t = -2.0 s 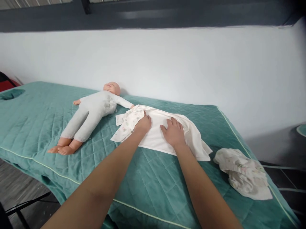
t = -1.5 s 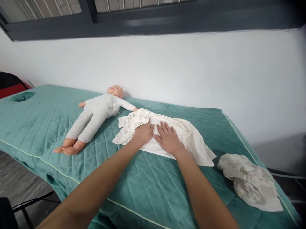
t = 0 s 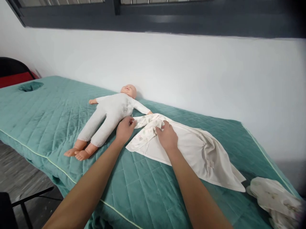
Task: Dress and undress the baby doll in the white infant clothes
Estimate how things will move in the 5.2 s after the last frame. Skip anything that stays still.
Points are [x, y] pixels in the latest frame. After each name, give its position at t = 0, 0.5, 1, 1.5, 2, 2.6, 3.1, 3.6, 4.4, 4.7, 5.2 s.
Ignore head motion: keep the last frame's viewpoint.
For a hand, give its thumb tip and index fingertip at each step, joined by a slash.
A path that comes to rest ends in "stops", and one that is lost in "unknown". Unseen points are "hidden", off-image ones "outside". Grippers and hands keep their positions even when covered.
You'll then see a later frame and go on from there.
white printed baby shirt: [181, 145] [184, 146] [183, 146] [184, 146] [188, 148] [189, 148] [190, 149] [186, 147] [176, 145] [174, 145] [173, 148]
left hand: [134, 121]/[133, 119] [134, 124]/[129, 123] [133, 122]/[133, 119] [136, 122]/[138, 118] [145, 155]/[149, 146] [144, 153]/[147, 149] [146, 148]/[147, 146] [147, 151]/[150, 150] [153, 154]/[148, 160] [153, 156]/[149, 161] [153, 157]/[148, 162]

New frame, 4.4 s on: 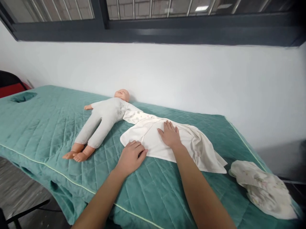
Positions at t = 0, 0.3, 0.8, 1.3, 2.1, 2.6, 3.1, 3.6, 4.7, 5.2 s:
white printed baby shirt: [167, 140] [166, 139] [166, 141] [165, 142] [168, 147] [166, 146] [163, 144] stops
left hand: [146, 149]/[143, 155] [147, 151]/[144, 156] [147, 152]/[143, 157] [148, 152]/[149, 154] [181, 132]/[181, 129] [184, 134]/[185, 132] [184, 135]/[186, 130] [184, 135]/[187, 126] [185, 133]/[186, 126] [188, 138]/[191, 132]
right hand: [160, 128]/[164, 123] [169, 143]/[170, 138] [183, 161]/[183, 166] [216, 144]/[214, 143] [216, 142]/[218, 150] [209, 143]/[211, 143] [201, 148]/[200, 144] [234, 145]/[233, 142] [205, 142]/[205, 133] [210, 147]/[214, 139]

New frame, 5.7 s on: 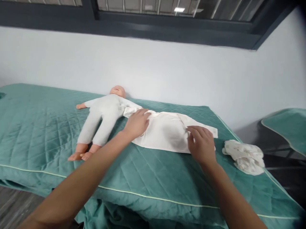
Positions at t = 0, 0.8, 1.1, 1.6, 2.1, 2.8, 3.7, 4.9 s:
baby doll: [105, 110] [110, 106] [93, 88] [165, 113] [174, 118] [175, 122] [182, 127] [181, 126]
white printed baby shirt: [165, 131] [163, 132] [163, 132] [163, 132] [163, 132] [156, 136] [156, 132] [159, 132]
left hand: [148, 119]/[151, 114] [97, 104]/[103, 112] [79, 84]/[85, 93] [158, 118]/[157, 118] [165, 115]/[165, 123] [148, 116]/[148, 117] [141, 108]/[139, 111] [149, 117]/[147, 118]
right hand: [191, 134]/[185, 130] [114, 87]/[117, 90] [100, 62]/[103, 59] [168, 88]/[172, 84] [176, 101]/[180, 98] [152, 111]/[153, 108] [156, 115]/[160, 114] [201, 122]/[197, 122]

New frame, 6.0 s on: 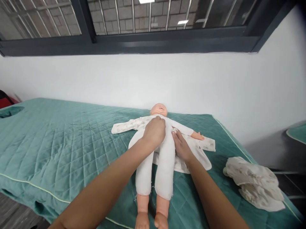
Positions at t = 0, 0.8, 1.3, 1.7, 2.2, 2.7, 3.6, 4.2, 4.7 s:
baby doll: [161, 136] [158, 135] [159, 136] [157, 136] [158, 137] [154, 137] [151, 137] stops
white printed baby shirt: [160, 140] [160, 138] [162, 140] [162, 139] [165, 140] [164, 143] [168, 140] [170, 140] [171, 139]
left hand: [163, 125]/[164, 127] [143, 145]/[143, 140] [152, 131]/[154, 130] [166, 122]/[165, 121] [172, 127]/[169, 122] [189, 134]/[188, 130] [184, 131]/[188, 127] [184, 131]/[183, 130] unknown
right hand: [172, 131]/[168, 126] [172, 131]/[168, 128] [172, 131]/[168, 128] [170, 132]/[165, 128] [173, 134]/[167, 132] [208, 139]/[209, 130] [212, 132]/[211, 137] [220, 132]/[217, 136] [200, 135]/[197, 131]

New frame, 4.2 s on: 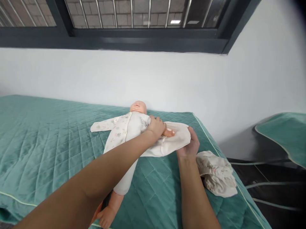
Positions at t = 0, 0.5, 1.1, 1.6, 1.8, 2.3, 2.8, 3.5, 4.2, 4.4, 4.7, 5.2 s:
white printed baby shirt: [146, 135] [143, 135] [135, 134] [134, 133] [133, 133] [131, 133] [129, 133] [133, 132] [133, 132] [132, 133] [131, 134] [129, 134]
right hand: [188, 127]/[187, 131] [168, 130]/[168, 126] [147, 145]/[141, 140] [146, 142]/[142, 139] [146, 137]/[143, 134] [146, 143]/[142, 141] [145, 150]/[146, 157] [146, 151]/[149, 148] [145, 153]/[149, 148] [146, 155]/[149, 148] [149, 155]/[153, 144] [143, 155]/[137, 145]

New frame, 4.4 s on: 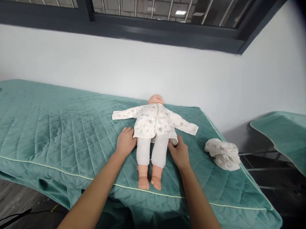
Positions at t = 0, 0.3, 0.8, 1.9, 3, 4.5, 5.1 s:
baby doll: [154, 125] [154, 125] [154, 125] [155, 124] [154, 118] stops
left hand: [135, 134]/[136, 137] [134, 137]/[134, 139] [133, 136]/[132, 131] [143, 111]/[146, 111] [144, 108]/[146, 108] [124, 104]/[129, 103] [119, 104]/[123, 103]
right hand: [169, 140]/[170, 135] [173, 141]/[174, 132] [170, 140]/[165, 131] [179, 118]/[175, 114] [176, 114]/[171, 109] [176, 116]/[174, 111] [179, 116]/[178, 112]

